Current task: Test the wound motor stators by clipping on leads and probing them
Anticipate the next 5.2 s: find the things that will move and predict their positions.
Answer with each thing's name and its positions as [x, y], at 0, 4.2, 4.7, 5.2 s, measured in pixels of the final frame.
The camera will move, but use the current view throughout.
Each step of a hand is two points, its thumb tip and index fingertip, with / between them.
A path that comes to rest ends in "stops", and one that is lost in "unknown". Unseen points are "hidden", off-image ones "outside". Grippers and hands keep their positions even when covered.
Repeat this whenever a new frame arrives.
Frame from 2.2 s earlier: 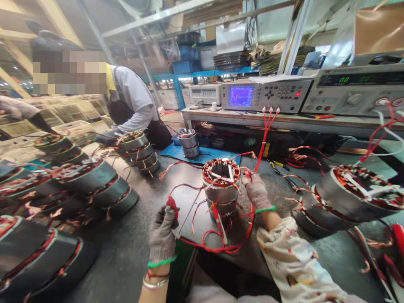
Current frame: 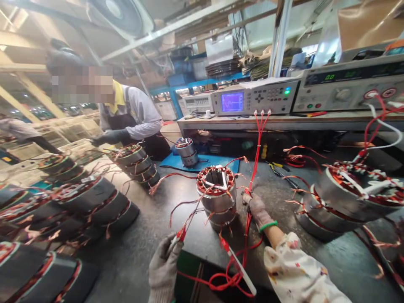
wound motor stator: [357, 190] [260, 179] [263, 191] [263, 191]
wound motor stator: [331, 210] [260, 203] [258, 215] [258, 215]
wound motor stator: [314, 221] [258, 219] [255, 231] [255, 231]
red test clip with white sleeve: [178, 238] hidden [314, 283] hidden
red test clip with white sleeve: [231, 254] hidden [325, 270] [256, 261]
red test clip with white sleeve: [247, 195] hidden outside [281, 288]
right hand: [243, 193]/[244, 199] [291, 197]/[285, 196] outside [264, 290]/[262, 246]

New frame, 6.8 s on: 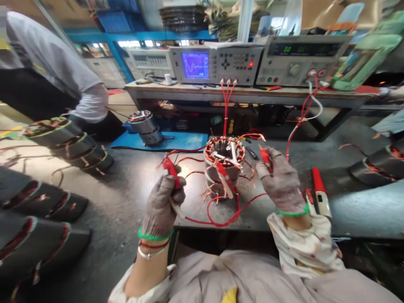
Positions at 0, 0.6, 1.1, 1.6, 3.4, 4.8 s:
red test clip with white sleeve: [172, 174] [176, 184] [177, 184] [173, 173] [180, 180] [185, 222]
red test clip with white sleeve: [266, 157] [261, 142] [263, 141] hidden hidden hidden
left hand: [179, 176]/[180, 173] [178, 184]/[186, 180] [177, 184]/[186, 180] [183, 179]/[183, 171] [184, 181]/[188, 187] [189, 225]/[191, 219]
right hand: [259, 163]/[261, 151] [256, 143]/[254, 139] [256, 145]/[256, 141] unknown

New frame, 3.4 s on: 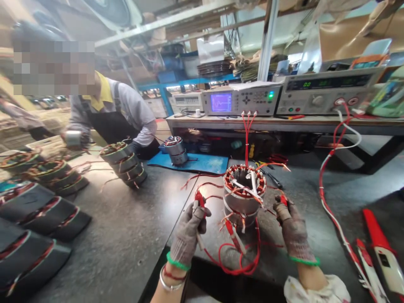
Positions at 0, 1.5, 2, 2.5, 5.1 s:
wound motor stator: [244, 189] [241, 183] [136, 260] [119, 234] [119, 234]
wound motor stator: [241, 214] [241, 214] [241, 214] [241, 214] [234, 191]
red test clip with white sleeve: [200, 204] [200, 251] [204, 246] [208, 242] hidden
left hand: [203, 205]/[207, 212] [204, 256]/[206, 249] outside/[196, 293] [217, 243]/[217, 238] unknown

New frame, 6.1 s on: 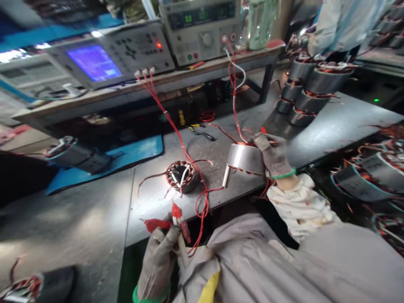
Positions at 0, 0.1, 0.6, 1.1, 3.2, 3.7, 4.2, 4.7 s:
wound motor stator: [246, 158] [230, 141] [208, 121] stops
red test clip with white sleeve: [157, 226] [145, 233] [141, 223] [139, 226] [133, 200] [134, 200] [137, 201] [151, 238]
red test clip with white sleeve: [180, 221] [171, 228] [164, 217] [170, 223] [173, 209] stops
red test clip with white sleeve: [226, 176] [226, 176] [226, 176] [202, 196] hidden hidden [199, 180] [191, 219]
left hand: [178, 226]/[175, 230] [169, 233]/[166, 239] [165, 216]/[165, 222] [167, 219]/[177, 215] [146, 194]/[155, 198] [146, 193]/[155, 198] [153, 192]/[156, 195] [174, 226]/[181, 218]
right hand: [254, 135]/[251, 141] [228, 127]/[230, 132] [218, 149]/[221, 139] [194, 203]/[187, 190] unknown

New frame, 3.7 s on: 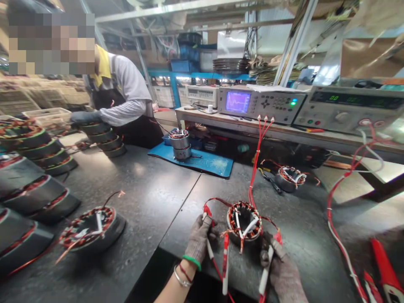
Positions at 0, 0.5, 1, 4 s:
wound motor stator: [289, 178] [289, 178] [289, 178] [246, 247]
red test clip with white sleeve: [207, 215] [208, 216] [212, 282] [193, 200]
red test clip with white sleeve: hidden [278, 250] [242, 289] [199, 218]
left hand: [212, 214]/[210, 221] [217, 217]/[212, 218] [233, 293]/[231, 279] [257, 262]/[264, 248]

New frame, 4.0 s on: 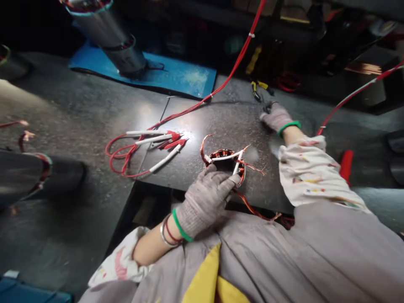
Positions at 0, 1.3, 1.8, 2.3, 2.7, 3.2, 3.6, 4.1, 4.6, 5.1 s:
thin metal hook tool: [265, 104] hidden [263, 166] [259, 166] [257, 165] [258, 166] [255, 167] [269, 160] [261, 128] [260, 130]
left hand: [229, 187]/[239, 176] [228, 181]/[237, 174] [227, 182]/[237, 176] [227, 180]/[237, 175] [223, 181]/[235, 174] [234, 160]/[230, 150] [228, 158]/[235, 145] [234, 159]/[238, 141] [235, 158]/[239, 144] [235, 156]/[243, 144]

